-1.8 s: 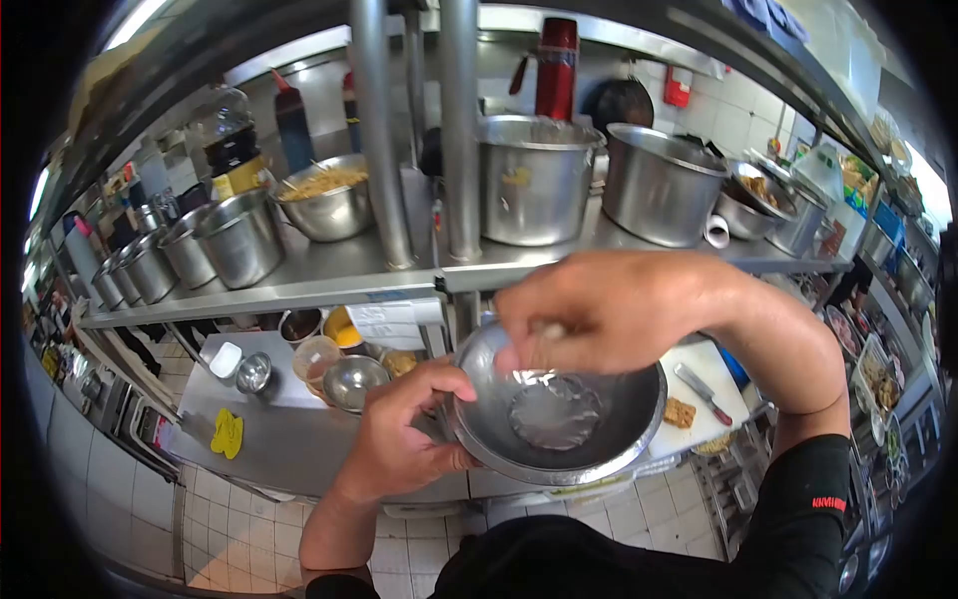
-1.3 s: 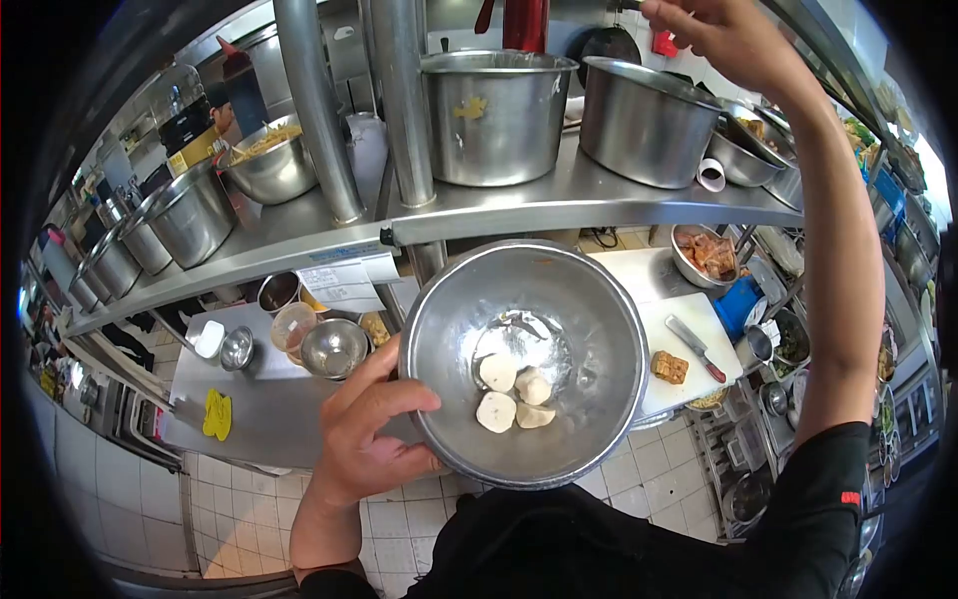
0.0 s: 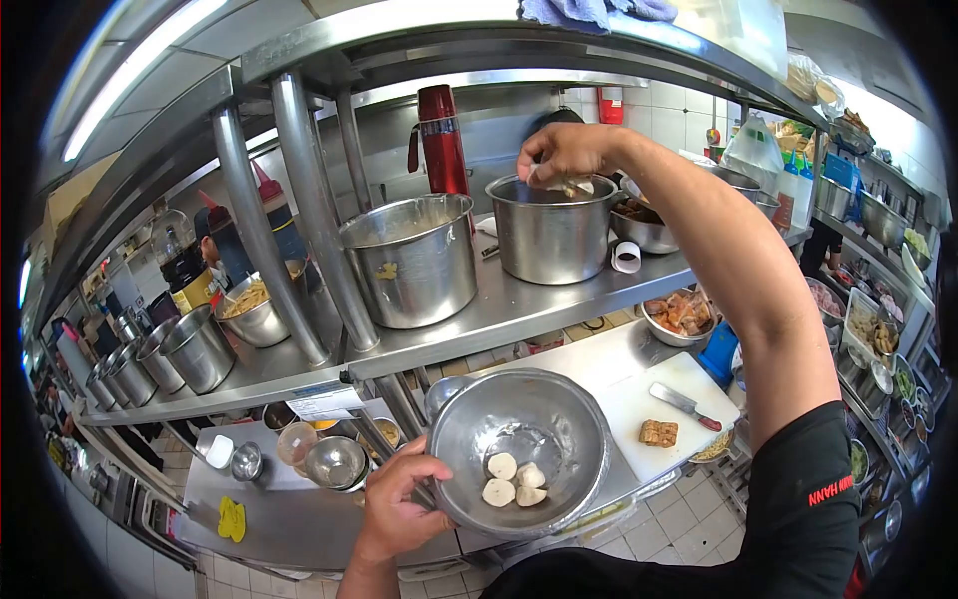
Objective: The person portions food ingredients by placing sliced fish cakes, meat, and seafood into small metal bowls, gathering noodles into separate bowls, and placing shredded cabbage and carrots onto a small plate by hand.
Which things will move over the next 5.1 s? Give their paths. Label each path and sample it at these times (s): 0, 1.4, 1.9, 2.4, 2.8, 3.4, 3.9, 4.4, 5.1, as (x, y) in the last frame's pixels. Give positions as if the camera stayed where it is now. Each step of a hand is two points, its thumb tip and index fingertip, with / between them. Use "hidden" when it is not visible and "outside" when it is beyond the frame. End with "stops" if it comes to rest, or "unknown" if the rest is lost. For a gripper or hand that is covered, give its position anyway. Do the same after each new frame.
steel mixing bowl: (518, 452) (554, 434) (679, 372) (681, 374) (703, 351) (656, 436) (749, 366) (796, 342) (799, 324)
round white fish cake slices: (512, 481) (554, 453) (683, 393) (682, 393) (703, 372) (656, 455) (754, 379) (798, 353) (800, 345)
long white fish cake strips: (570, 184) (526, 430) (657, 376) (657, 373) (678, 353) (644, 444) (742, 368) (788, 345) (789, 322)
brown fried meat piece: hidden hidden (661, 205) (646, 202) (724, 241) (655, 434) (747, 361) (793, 340) hidden
handful of sliced pork strips: hidden hidden hidden hidden hidden hidden (790, 298) (784, 307) (807, 317)
left hand: (474, 514)/(448, 472) (513, 483)/(487, 448) (649, 416)/(640, 391) (650, 423)/(632, 383) (674, 404)/(651, 361) (636, 470)/(628, 454) (746, 394)/(739, 375) (788, 360)/(783, 346) (790, 343)/(788, 329)
right hand: (538, 189)/(533, 184) (670, 158)/(657, 136) (683, 220)/(655, 197) (664, 198)/(650, 190) (735, 251)/(722, 248) (812, 341)/(798, 326) (797, 309)/(786, 290) (788, 315)/(779, 302) (810, 310)/(803, 305)

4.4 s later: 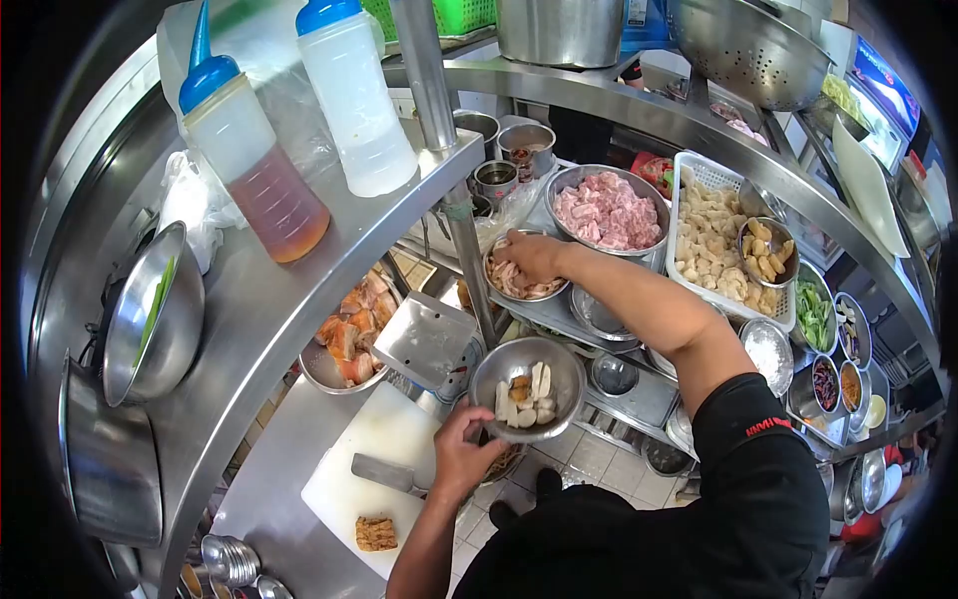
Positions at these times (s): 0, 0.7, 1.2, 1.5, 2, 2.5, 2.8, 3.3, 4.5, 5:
steel mixing bowl: (527, 389) (534, 336) (491, 407) (505, 408) (581, 401) (585, 403) (562, 419) (547, 441) outside outside
round white fish cake slices: (534, 413) (531, 407) (529, 401) (557, 416) (613, 416) (604, 423) (569, 441) (548, 466) hidden hidden
long white fish cake strips: (506, 404) (504, 349) hidden hidden hidden (552, 437) (514, 458) hidden hidden hidden
handful of sliced pork strips: (513, 273) (533, 354) (506, 430) (520, 439) (584, 431) (578, 437) (550, 450) (543, 469) outside outside
pale seafood pieces: hidden hidden (706, 331) (694, 322) (697, 344) (591, 443) (556, 465) (543, 485) hidden hidden
left hand: (509, 441)/(493, 416) (515, 392)/(501, 370) (492, 476)/(467, 453) (513, 492)/(488, 465) (561, 469)/(554, 445) (551, 494)/(538, 476) (519, 516)/(504, 507) (509, 525)/(496, 509) outside outside
right hand: (526, 288)/(502, 263) (540, 335)/(521, 323) (721, 319)/(723, 314) (700, 327)/(702, 321) (702, 361)/(687, 343) (695, 313)/(699, 311) (694, 319)/(700, 316) (586, 470)/(582, 458) outside outside

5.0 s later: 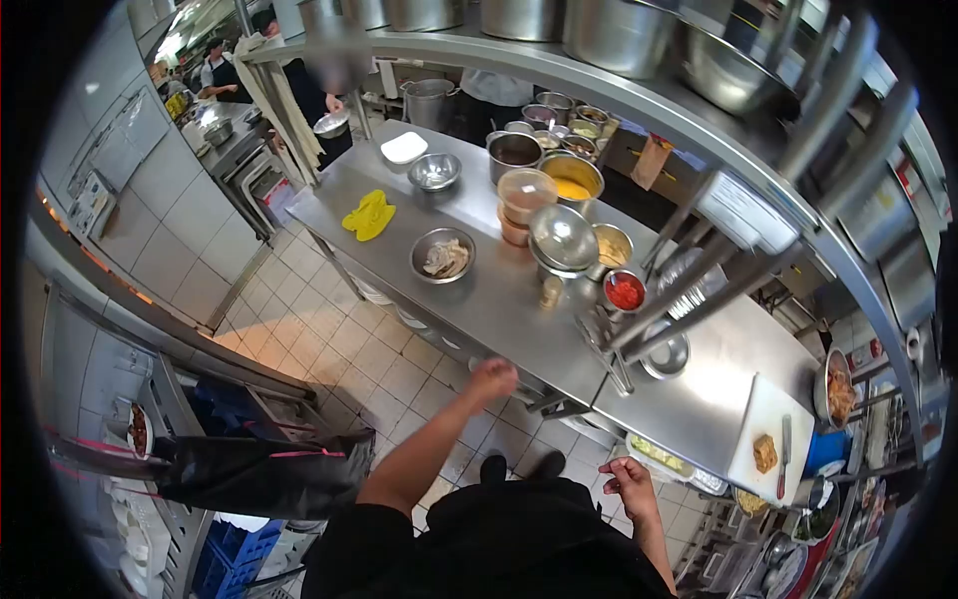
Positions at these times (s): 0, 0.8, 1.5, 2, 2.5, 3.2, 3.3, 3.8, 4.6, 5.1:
small shiny steel bowl: (434, 172) (434, 172) (424, 163) (561, 465) outside (396, 582) (407, 591) outside outside (713, 578)
steel bowl coated with white powder: (331, 123) (331, 123) (334, 143) (379, 229) (624, 477) outside outside hidden hidden hidden
left hand: (511, 372)/(514, 371) (333, 324)/(337, 325) (345, 181)/(343, 184) (356, 248)/(356, 249) (608, 416)/(611, 414) outside outside unknown
right hand: (617, 463)/(612, 468) (463, 192)/(467, 196) (460, 191)/(462, 194) (553, 499)/(556, 509) outside (401, 576)/(397, 573) (417, 596)/(412, 591) outside outside (704, 591)/(702, 586)

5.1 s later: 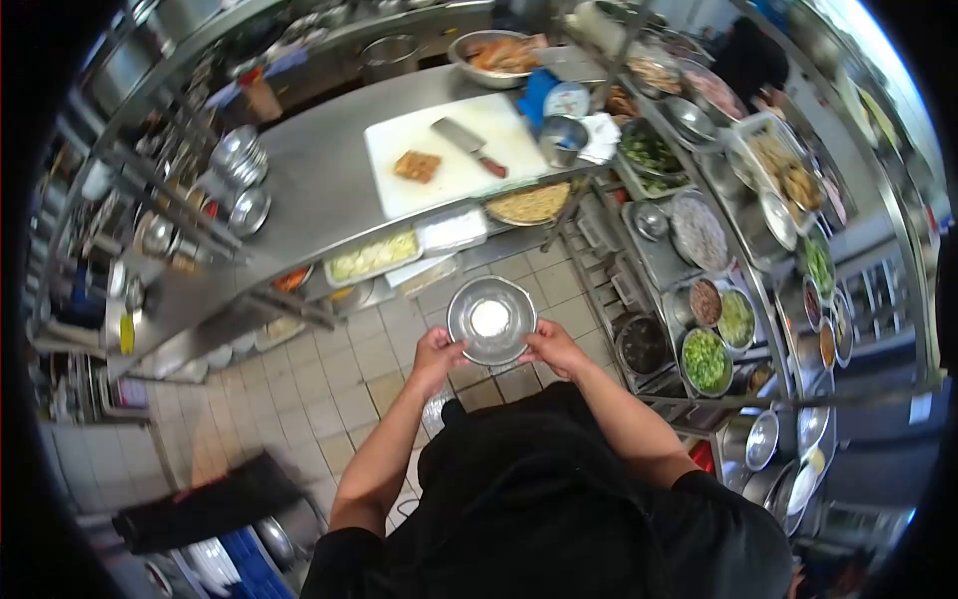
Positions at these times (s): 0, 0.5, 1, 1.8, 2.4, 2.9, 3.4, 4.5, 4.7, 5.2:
small shiny steel bowl: (491, 320) (452, 297) (446, 312) (536, 250) (544, 245) (549, 242) (563, 238) (542, 219) (535, 217) (534, 271)
handful of yellow noodles: (528, 204) (528, 204) (528, 204) (528, 204) (537, 204) (535, 199) (552, 180) (540, 208) stops
left hand: (469, 342)/(460, 339) (455, 321)/(449, 328) (463, 330)/(460, 330) (544, 265)/(541, 267) (549, 259)/(544, 265) (552, 256)/(547, 262) (564, 253)/(561, 257) (536, 233)/(532, 237) (531, 232)/(529, 235) (531, 290)/(527, 294)
right hand: (526, 339)/(520, 335) (528, 225)/(533, 213) unknown

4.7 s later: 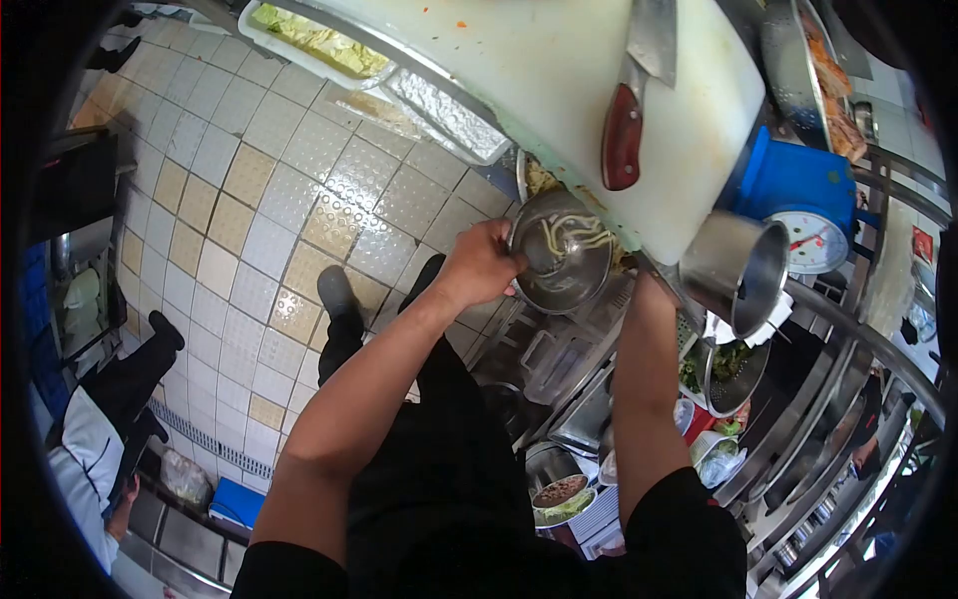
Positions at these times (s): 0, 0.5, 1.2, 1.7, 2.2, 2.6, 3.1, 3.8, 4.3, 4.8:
small shiny steel bowl: (560, 252) (459, 301) (513, 293) (545, 297) (567, 298) (570, 260) (558, 214) (501, 295) (507, 287) (525, 279)
handful of yellow noodles: (582, 247) (584, 236) (591, 225) (620, 302) (696, 347) (616, 307) (604, 244) (585, 223) (567, 179) (595, 224)
left hand: (526, 260)/(518, 257) (423, 318)/(411, 317) (492, 303)/(485, 300) (517, 311)/(513, 307) (536, 309)/(528, 308) (544, 277)/(535, 277) (529, 201)/(515, 196) (465, 314)/(451, 312) (484, 303)/(473, 305) (502, 296)/(492, 298)
right hand: (684, 204)/(676, 192) (616, 259)/(630, 253) (648, 225)/(657, 214) (648, 328)/(672, 316) (751, 387)/(776, 379) (656, 343)/(677, 321) (716, 230)/(705, 204) (687, 225)/(676, 203) (547, 191)/(573, 184) (636, 223)/(645, 212)

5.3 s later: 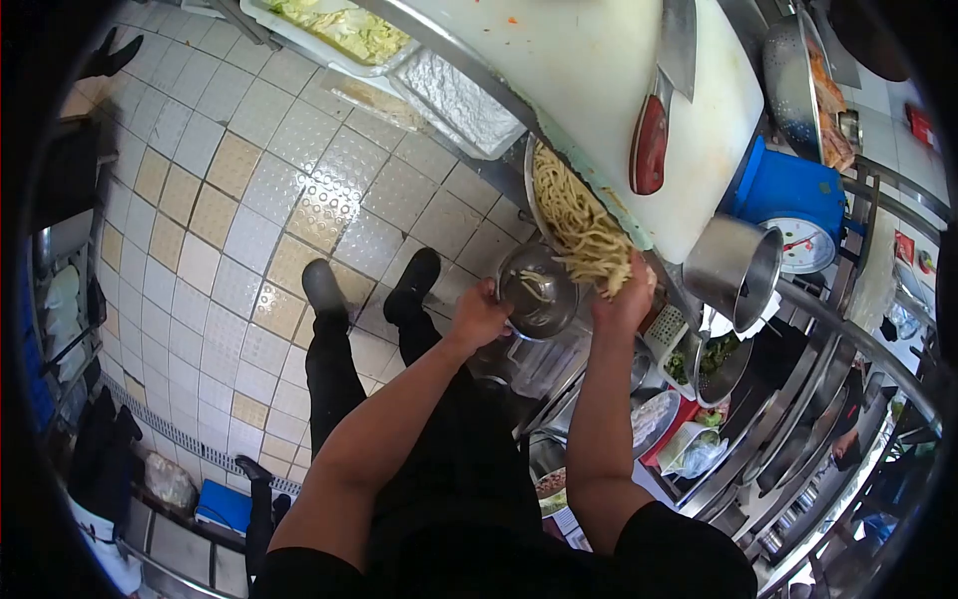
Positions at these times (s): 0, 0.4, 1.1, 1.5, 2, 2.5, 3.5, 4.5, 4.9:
small shiny steel bowl: (539, 291) (535, 281) (566, 297) (583, 278) (574, 264) (580, 252) (556, 257) (562, 297) (574, 247)
handful of yellow noodles: (597, 252) (591, 226) (657, 321) (742, 367) (786, 388) (792, 400) (560, 250) (569, 284) (573, 235)
left hand: (513, 303)/(506, 304) (512, 295)/(504, 295) (538, 313)/(529, 311) (555, 289)/(546, 282) (553, 270)/(544, 264) (560, 257)/(549, 249) (512, 257)/(510, 255) (536, 287)/(530, 282) (553, 247)/(547, 244)
right hand: (633, 258)/(640, 249) (647, 218)/(646, 206) (703, 344)/(711, 330) (815, 432)/(807, 380) (848, 449)/(861, 447) (848, 484)/(856, 484) (701, 241)/(686, 217) (663, 211)/(640, 191) (601, 256)/(604, 240)

